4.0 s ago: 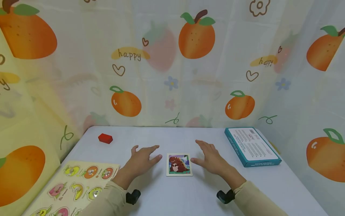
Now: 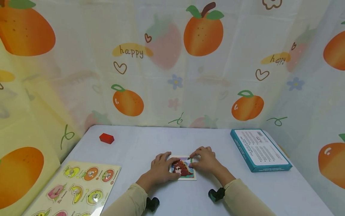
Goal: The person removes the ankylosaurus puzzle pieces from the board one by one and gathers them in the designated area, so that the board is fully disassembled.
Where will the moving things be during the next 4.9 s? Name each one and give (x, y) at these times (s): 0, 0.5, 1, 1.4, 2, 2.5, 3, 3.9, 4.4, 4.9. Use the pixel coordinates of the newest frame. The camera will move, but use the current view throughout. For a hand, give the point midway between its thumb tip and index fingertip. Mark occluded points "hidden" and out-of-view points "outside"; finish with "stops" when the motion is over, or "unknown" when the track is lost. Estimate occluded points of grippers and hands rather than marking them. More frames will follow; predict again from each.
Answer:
white and green corner puzzle piece: (190, 160) (192, 160) (199, 160) (222, 162) (228, 163) stops
purple and brown edge puzzle piece: (183, 161) (183, 161) (183, 161) (183, 161) (183, 161) (183, 161) (182, 160) (210, 161) (215, 163) hidden
right hand: (187, 161) (187, 160) (197, 159) (219, 160) (216, 158) (183, 161) (183, 161) (212, 160) (215, 162) (189, 167)

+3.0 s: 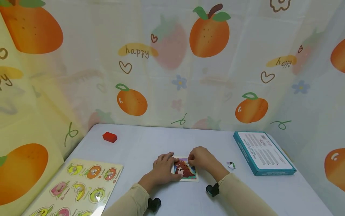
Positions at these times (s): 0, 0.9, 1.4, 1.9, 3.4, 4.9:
purple and brown edge puzzle piece: (185, 161) (213, 163) (218, 165) hidden hidden hidden
blue and yellow edge puzzle piece: (192, 168) (192, 168) (192, 168) (192, 168) (192, 168) (203, 164)
right hand: (186, 162) (215, 162) (218, 164) (191, 168) (191, 169) (204, 163)

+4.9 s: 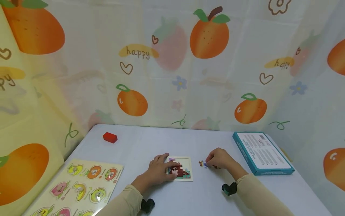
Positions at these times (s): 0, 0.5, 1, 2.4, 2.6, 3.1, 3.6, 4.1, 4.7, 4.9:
teal and brown corner puzzle piece: (187, 175) (187, 175) (187, 175) (209, 177) (208, 178) hidden hidden hidden hidden hidden
right hand: (204, 163) (199, 164) (199, 163) (206, 178) (203, 177) (176, 160) (173, 161) (173, 161) stops

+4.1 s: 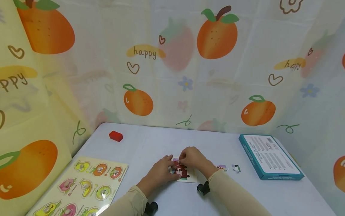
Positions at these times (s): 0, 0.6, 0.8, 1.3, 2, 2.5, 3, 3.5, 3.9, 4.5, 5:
pink and brown corner puzzle piece: (177, 162) (177, 161) (176, 162) (176, 162) (176, 162) (176, 162) (177, 162) (178, 161) (224, 174) (228, 180) (228, 180)
right hand: (177, 161) (176, 159) (174, 162) (176, 162) (176, 162) (176, 163) (176, 162) (179, 160) (221, 172) (212, 172) (185, 166)

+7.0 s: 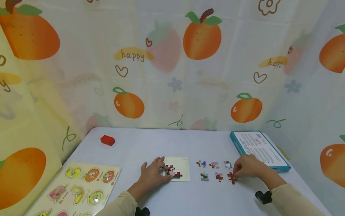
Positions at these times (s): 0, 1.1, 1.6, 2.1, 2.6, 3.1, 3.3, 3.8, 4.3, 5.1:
brown and green edge puzzle piece: (177, 176) (177, 175) (180, 172) (204, 192) (207, 195) stops
dinosaur face edge puzzle piece: (170, 169) (170, 169) (170, 169) (170, 169) (170, 169) (170, 169) (170, 169) (170, 169) (179, 166) (223, 194)
right hand: (230, 175) (179, 175) (182, 171) (207, 190) (197, 184) (175, 170) (171, 169) (171, 168) (180, 166) (221, 191)

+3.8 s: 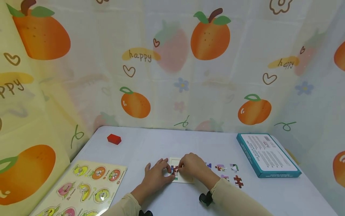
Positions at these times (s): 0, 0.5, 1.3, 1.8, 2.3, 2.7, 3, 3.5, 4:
dinosaur face edge puzzle piece: (175, 170) (184, 167) (229, 197) stops
green and pink corner puzzle piece: (176, 178) (176, 178) (176, 178) (176, 178) (174, 175) (196, 179) (237, 195) (246, 200) (246, 201)
right hand: (176, 169) (186, 167) (227, 194) (184, 175) (174, 174) (195, 179) (234, 193) (244, 199) (243, 199)

